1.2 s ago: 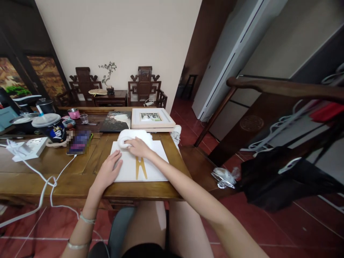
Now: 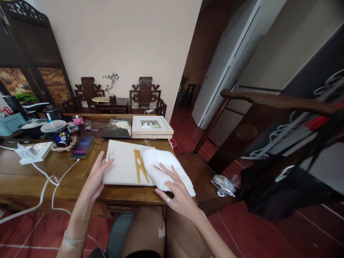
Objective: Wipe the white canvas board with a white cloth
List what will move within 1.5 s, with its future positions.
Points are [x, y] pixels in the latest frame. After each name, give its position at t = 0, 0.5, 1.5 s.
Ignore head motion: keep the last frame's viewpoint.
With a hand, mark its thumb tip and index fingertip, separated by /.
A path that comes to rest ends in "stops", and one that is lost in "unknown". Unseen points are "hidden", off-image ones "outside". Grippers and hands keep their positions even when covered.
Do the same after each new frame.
white cloth: [168, 170] [161, 167] [186, 196]
white canvas board with wedding photo: [137, 164] [134, 165] [152, 160]
left hand: [110, 158]/[105, 151] [117, 171]/[105, 149] [140, 181]/[143, 166]
right hand: [161, 190]/[162, 195] [162, 183]/[160, 184] [176, 162]/[176, 167]

